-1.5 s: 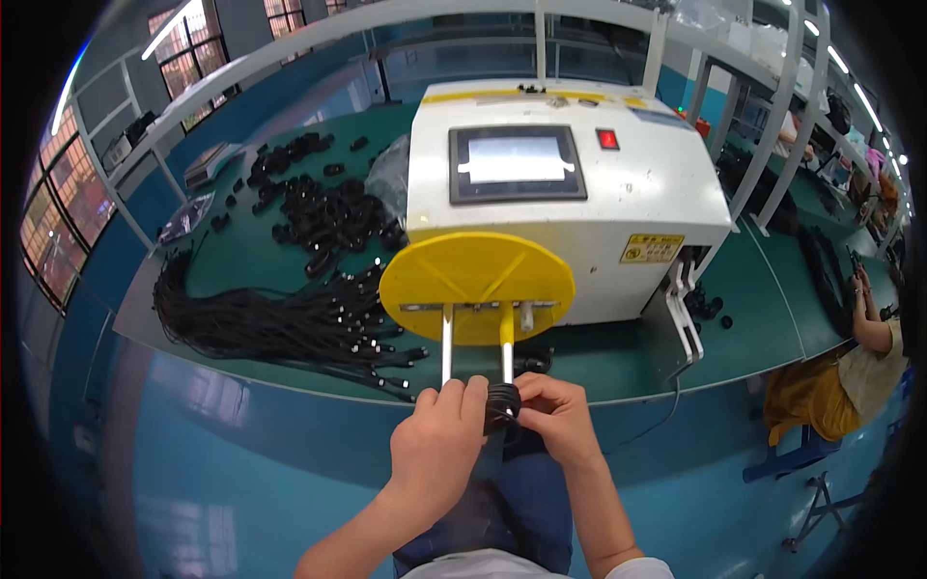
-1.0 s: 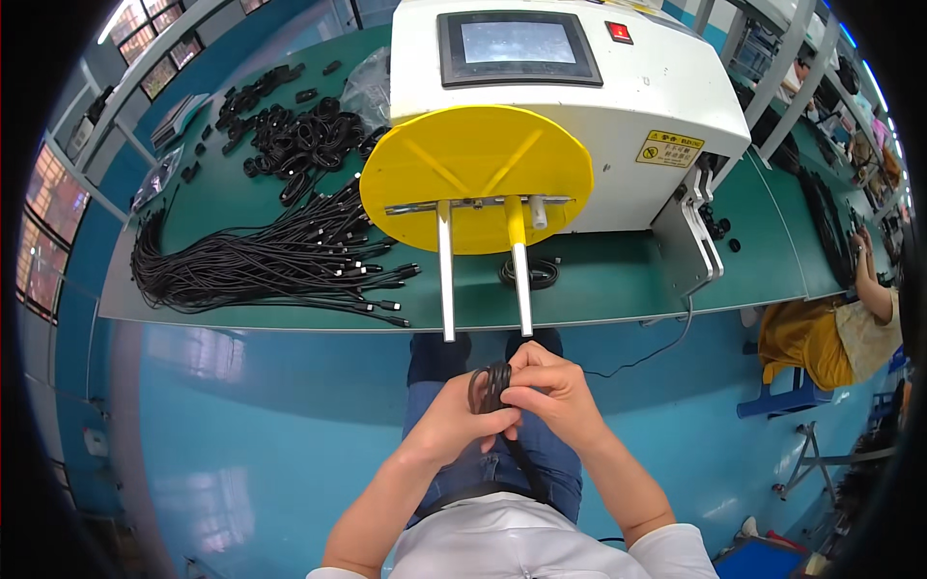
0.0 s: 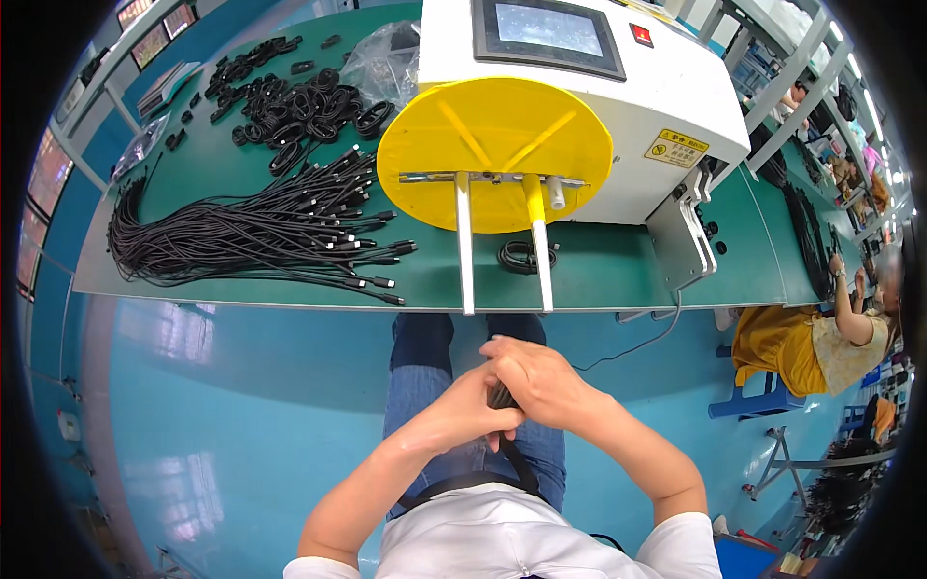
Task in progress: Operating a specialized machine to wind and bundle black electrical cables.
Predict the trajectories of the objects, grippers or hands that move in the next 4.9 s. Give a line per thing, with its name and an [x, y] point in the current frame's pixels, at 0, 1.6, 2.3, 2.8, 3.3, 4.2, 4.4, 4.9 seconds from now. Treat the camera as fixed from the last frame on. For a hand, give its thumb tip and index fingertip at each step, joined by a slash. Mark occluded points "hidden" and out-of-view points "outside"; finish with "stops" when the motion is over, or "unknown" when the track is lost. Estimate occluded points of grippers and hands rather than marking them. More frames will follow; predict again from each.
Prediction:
coiled black cable: [501, 395] [542, 358] [627, 325] [584, 327] [546, 348] [543, 341] [547, 343] [576, 330]
small black band: hidden [701, 257] [696, 323] hidden hidden hidden hidden hidden
left hand: [529, 423]/[525, 406] [554, 374]/[542, 360] [646, 333]/[641, 317] [613, 344]/[606, 322] [576, 367]/[578, 333] [535, 352]/[540, 324] [540, 355]/[546, 322] [557, 378]/[565, 312]
right hand: [496, 388]/[500, 376] [703, 259]/[700, 262] [694, 322]/[696, 329] [740, 266]/[740, 259] [617, 330]/[600, 332] [552, 346]/[544, 330] [559, 348]/[547, 341] [607, 333]/[602, 327]

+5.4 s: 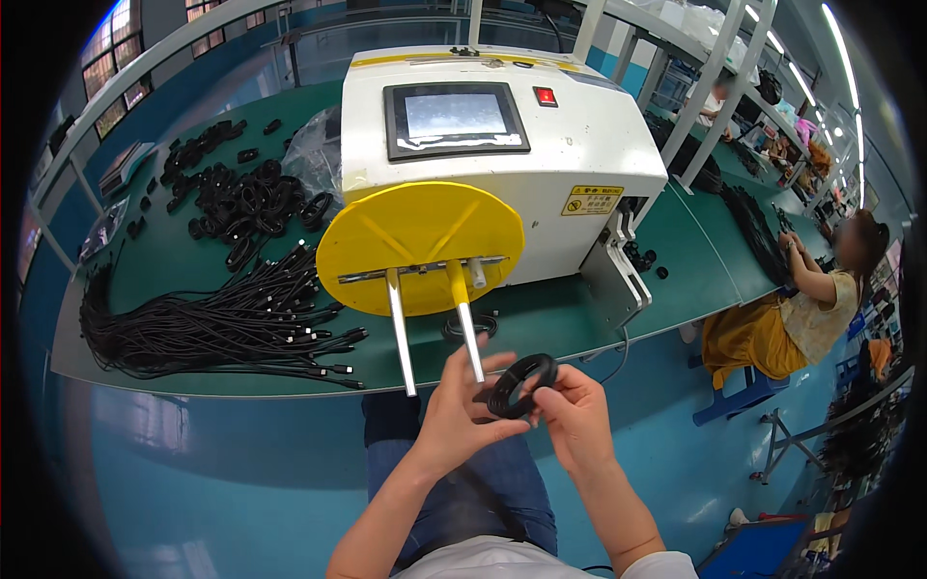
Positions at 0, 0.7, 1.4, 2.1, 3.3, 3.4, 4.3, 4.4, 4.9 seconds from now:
coiled black cable: [521, 386] [505, 400] [494, 399] [480, 398] [441, 402] [437, 397] [443, 394] [432, 397] [312, 363]
left hand: [520, 414]/[496, 343] [514, 409]/[513, 360] [487, 396]/[499, 358] [493, 412]/[481, 370] [436, 392]/[445, 378] [436, 389]/[443, 373] [383, 380]/[436, 363] [380, 380]/[430, 362] [276, 346]/[313, 338]
right hand: [536, 397]/[528, 384] [525, 405]/[521, 371] [534, 400]/[522, 377] [477, 425]/[472, 388] [466, 419]/[460, 384] [462, 423]/[463, 385] [471, 399]/[449, 394] [459, 401]/[439, 397] [443, 402]/[436, 393]

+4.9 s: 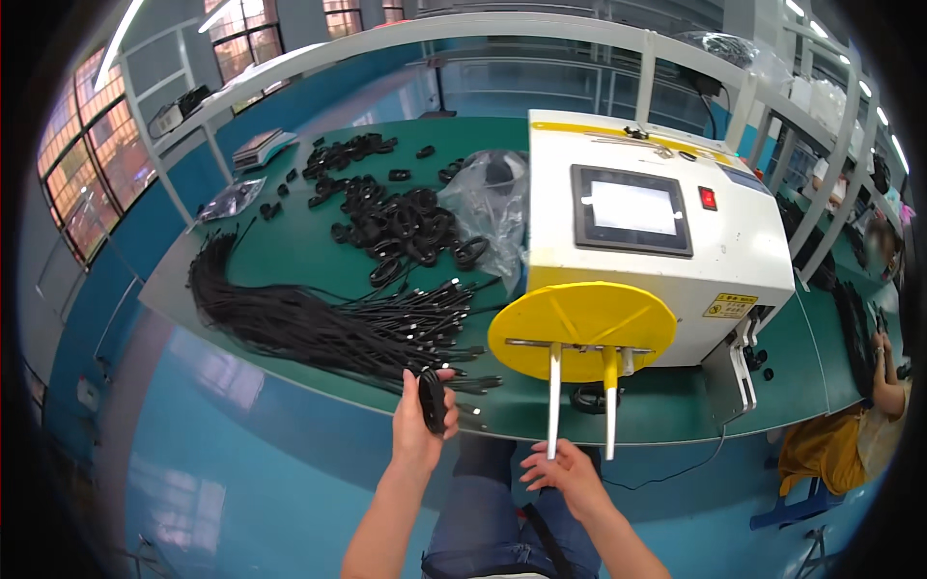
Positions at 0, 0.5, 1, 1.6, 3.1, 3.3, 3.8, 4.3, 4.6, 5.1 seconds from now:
coiled black cable: [432, 400] [422, 395] [436, 382] [424, 289] hidden hidden hidden hidden hidden hidden
long black cable: hidden hidden hidden hidden hidden [399, 333] [358, 299] [401, 367] [400, 395] [461, 405]
left hand: [401, 378]/[438, 377] [444, 397]/[444, 379] [379, 357]/[429, 348] [422, 287]/[416, 267] [422, 365]/[414, 361] [406, 348]/[401, 344] [365, 309]/[360, 308] [402, 367]/[397, 360] [377, 374]/[374, 367] [325, 336]/[320, 329]
right hand: [540, 459]/[535, 449] [507, 459]/[499, 452] [509, 466]/[502, 457] [527, 467]/[522, 460] [502, 475]/[495, 477] unknown

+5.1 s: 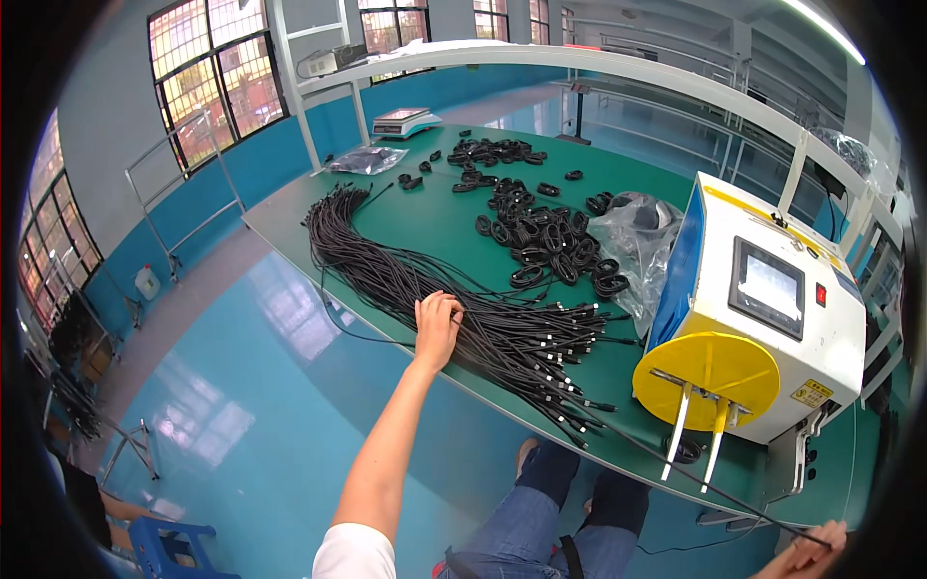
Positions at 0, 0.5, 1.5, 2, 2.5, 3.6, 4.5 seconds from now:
long black cable: [594, 420] [618, 505] [678, 374] [679, 373] [667, 380] [622, 389] [581, 386]
left hand: [460, 316]/[458, 308] [441, 323]/[454, 301] [696, 381]/[692, 374] [683, 375]/[677, 370] [661, 380]/[656, 377] [614, 389]/[616, 396] [535, 382]/[538, 390]

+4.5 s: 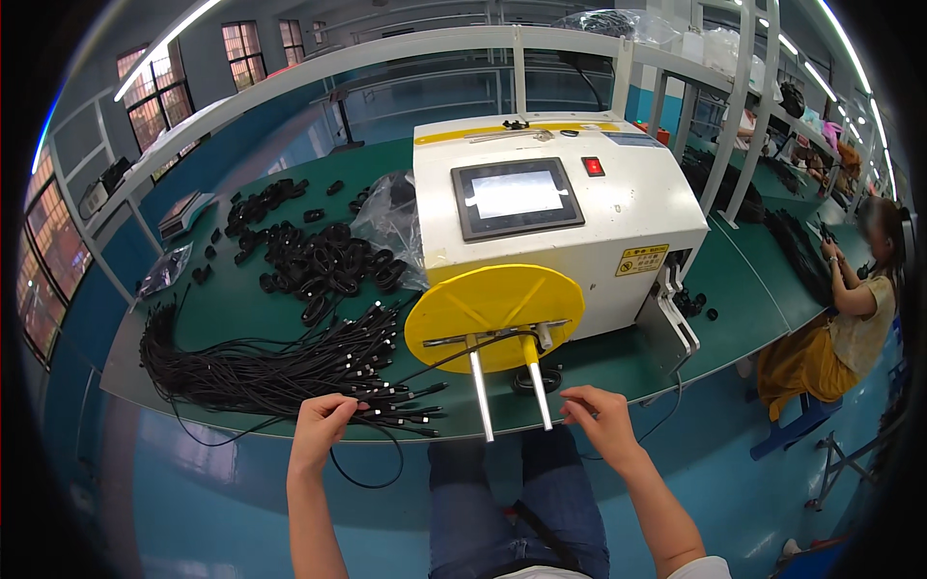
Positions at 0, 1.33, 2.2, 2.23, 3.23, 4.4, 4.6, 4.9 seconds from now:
long black cable: [398, 382] [507, 376] [509, 391] [511, 391] [505, 392] [499, 396] [500, 394] [504, 390]
left hand: [354, 402]/[363, 407] [492, 418]/[511, 391] [481, 428]/[484, 414] [481, 427]/[483, 414] [501, 441]/[498, 429] [500, 445]/[496, 427] [499, 445]/[496, 426] [507, 447]/[507, 433]

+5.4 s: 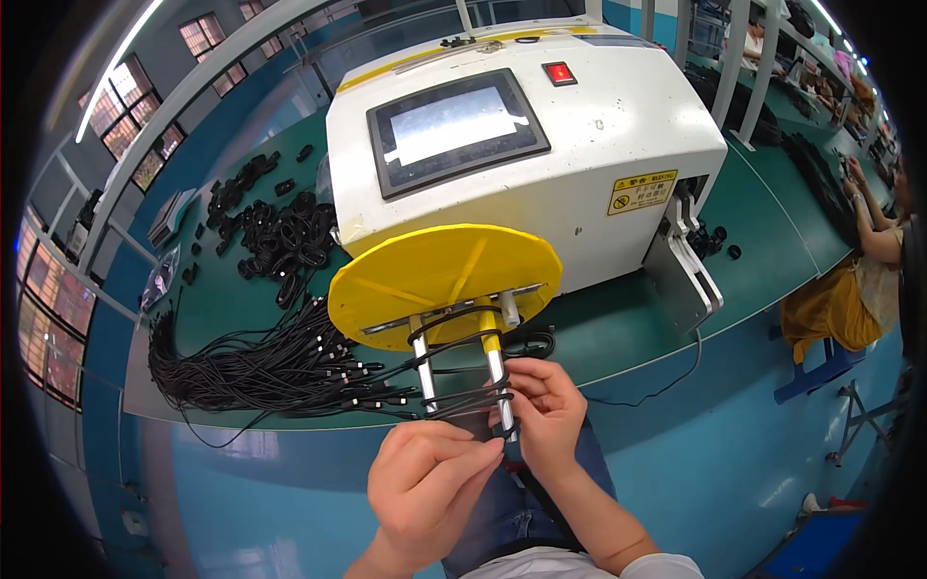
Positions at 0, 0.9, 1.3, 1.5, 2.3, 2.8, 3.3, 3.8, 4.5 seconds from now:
left hand: [495, 456]/[491, 450] [488, 446]/[483, 440] [480, 444]/[475, 435] [483, 447]/[476, 437] [495, 464]/[496, 453] [500, 457]/[495, 451] [506, 456]/[495, 450] [509, 458]/[501, 455] [511, 458]/[506, 453]
right hand: [501, 393]/[506, 363] [501, 389]/[499, 373] [504, 391]/[502, 379] [499, 390]/[506, 377] [517, 395]/[517, 378] [524, 386]/[516, 376] [510, 385]/[506, 380] [518, 388]/[514, 376] [509, 385]/[501, 374]

